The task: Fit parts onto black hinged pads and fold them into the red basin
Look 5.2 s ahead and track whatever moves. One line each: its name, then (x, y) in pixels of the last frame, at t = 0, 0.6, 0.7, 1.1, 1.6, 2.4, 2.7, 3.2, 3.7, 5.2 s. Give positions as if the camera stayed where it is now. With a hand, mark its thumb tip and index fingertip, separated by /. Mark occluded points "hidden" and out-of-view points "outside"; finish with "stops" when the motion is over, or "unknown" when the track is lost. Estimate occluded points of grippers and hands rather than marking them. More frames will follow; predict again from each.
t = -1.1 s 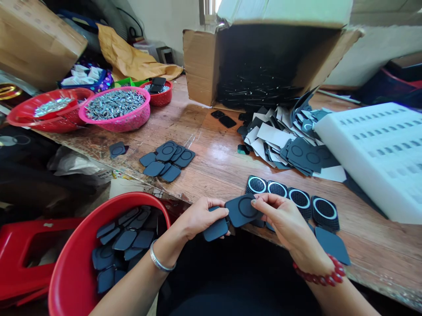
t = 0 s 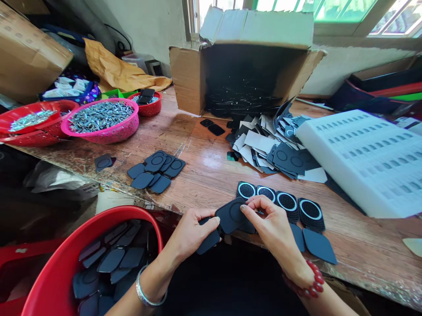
black hinged pad: (220, 226) (227, 224) (224, 227) (169, 178) (145, 166) (140, 165) stops
black cover with ring mark: (233, 215) (237, 209) (235, 214) (177, 166) (153, 158) (149, 159) stops
black sticker backing sheet: hidden hidden hidden hidden (311, 156) (294, 155) (257, 167) (205, 194) (199, 197) (240, 225)
left hand: (223, 220)/(229, 224) (229, 219)/(230, 221) (229, 222)/(231, 226) (167, 173)/(166, 172) (165, 165)/(162, 165) (233, 199)/(231, 197) (224, 180)/(233, 190) (212, 198)/(210, 187) (207, 200)/(199, 189) (234, 207)/(225, 203)
right hand: (242, 205)/(247, 213) (228, 202)/(238, 198) (231, 195)/(237, 207) (243, 197)/(242, 212) (290, 200)/(288, 208) (288, 164)/(286, 165) (273, 179)/(261, 173) (218, 196)/(215, 187) (209, 196)/(201, 189) (236, 204)/(232, 206)

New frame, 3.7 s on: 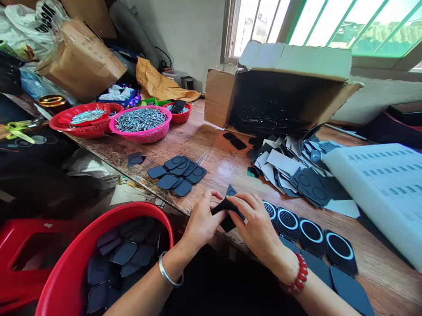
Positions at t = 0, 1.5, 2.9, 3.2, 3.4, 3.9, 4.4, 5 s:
black hinged pad: (267, 219) (267, 219) (267, 219) (267, 219) (267, 219) (267, 219) (264, 227) (238, 226)
black sticker backing sheet: (228, 208) (274, 244) outside hidden hidden hidden hidden hidden
black cover with ring mark: hidden hidden outside outside outside (270, 232) (295, 214) (275, 216)
black cover with ring mark: hidden (224, 230) hidden (244, 248) (254, 263) (237, 239) (232, 240) (227, 242)
left hand: (229, 212)/(222, 200) (260, 224)/(248, 219) unknown
right hand: (232, 209)/(226, 200) (263, 222)/(259, 223) outside outside outside (287, 243)/(280, 231) (304, 217)/(302, 222) (283, 216)/(283, 224)

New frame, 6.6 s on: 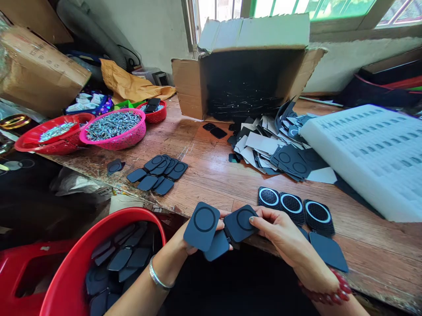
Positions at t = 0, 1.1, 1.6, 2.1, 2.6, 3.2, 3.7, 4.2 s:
black hinged pad: (228, 234) (224, 234) (223, 233) (221, 232) (219, 230) (216, 223) (222, 234) (224, 236)
black cover with ring mark: (241, 223) (237, 223) (236, 221) (233, 219) (228, 217) (227, 232) (240, 223) (238, 224)
black cover with ring mark: (202, 226) (198, 225) (198, 228) (198, 234) (194, 231) (189, 226) (192, 229) (195, 229)
left hand: (230, 222)/(236, 214) (226, 224)/(228, 213) (225, 221)/(227, 212) (224, 222)/(227, 211) (221, 224)/(223, 211) (219, 216)/(223, 196) (225, 226)/(230, 215) (227, 228)/(234, 218)
right hand: (246, 216)/(259, 228) (241, 218)/(255, 226) (243, 217)/(248, 227) (241, 214)/(247, 226) (241, 215)/(240, 221) (237, 242)/(230, 245) (244, 216)/(255, 226) (244, 218)/(254, 230)

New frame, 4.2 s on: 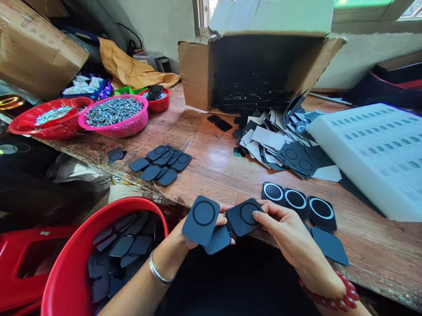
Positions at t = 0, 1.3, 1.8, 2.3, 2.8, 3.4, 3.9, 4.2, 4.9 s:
black hinged pad: (229, 228) (230, 229) (230, 227) (228, 224) (228, 225) (231, 232) (232, 229) (236, 228) (238, 229)
black cover with ring mark: (201, 220) (201, 221) (202, 221) (203, 223) (202, 224) (206, 233) (203, 229) (210, 233) (213, 235)
left hand: (234, 220)/(240, 210) (233, 219)/(237, 208) (234, 216)/(238, 206) (233, 215)/(237, 202) (233, 216)/(237, 202) (239, 225)/(242, 211) (240, 222)/(239, 207) (243, 220)/(242, 206) unknown
right hand: (252, 211)/(260, 223) (250, 211)/(258, 223) (251, 212)/(258, 224) (250, 210)/(255, 222) (255, 211)/(255, 218) (255, 214)/(259, 220) (260, 216)/(264, 220) (266, 214)/(264, 217) (264, 223)/(262, 227)

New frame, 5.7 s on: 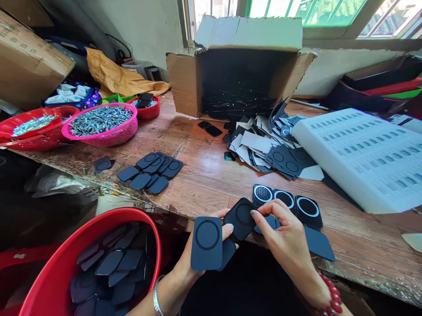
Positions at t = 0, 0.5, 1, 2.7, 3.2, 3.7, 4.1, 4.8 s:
black cover with ring mark: (207, 243) (206, 248) (205, 248) hidden (141, 167) (125, 183) (106, 203) outside
bunch of black hinged pads: (151, 172) (151, 172) (151, 172) hidden (150, 174) (131, 186) (115, 202) outside
left hand: (237, 227)/(235, 211) (239, 232)/(242, 218) (238, 232)/(237, 218) unknown
right hand: (255, 210)/(259, 220) (254, 212)/(260, 223) (235, 214)/(241, 214) (197, 211)/(199, 206) (162, 175)/(167, 176) (142, 190)/(157, 181) (120, 214)/(137, 200) (151, 302)/(156, 299)

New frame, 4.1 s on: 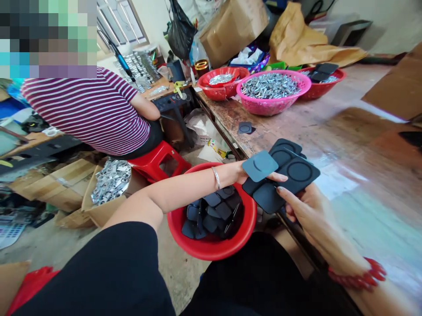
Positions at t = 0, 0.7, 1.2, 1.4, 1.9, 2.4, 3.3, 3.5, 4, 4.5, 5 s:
black cover with ring mark: (260, 166) (177, 193) (223, 211) (253, 223) outside outside outside outside outside outside outside
bunch of black hinged pads: (282, 176) (177, 199) (187, 205) (193, 208) (218, 222) stops
left hand: (290, 185)/(290, 186) (191, 199)/(185, 187) unknown
right hand: (273, 186)/(285, 183) (246, 269)/(245, 268) (296, 311)/(291, 307) outside outside outside outside unknown

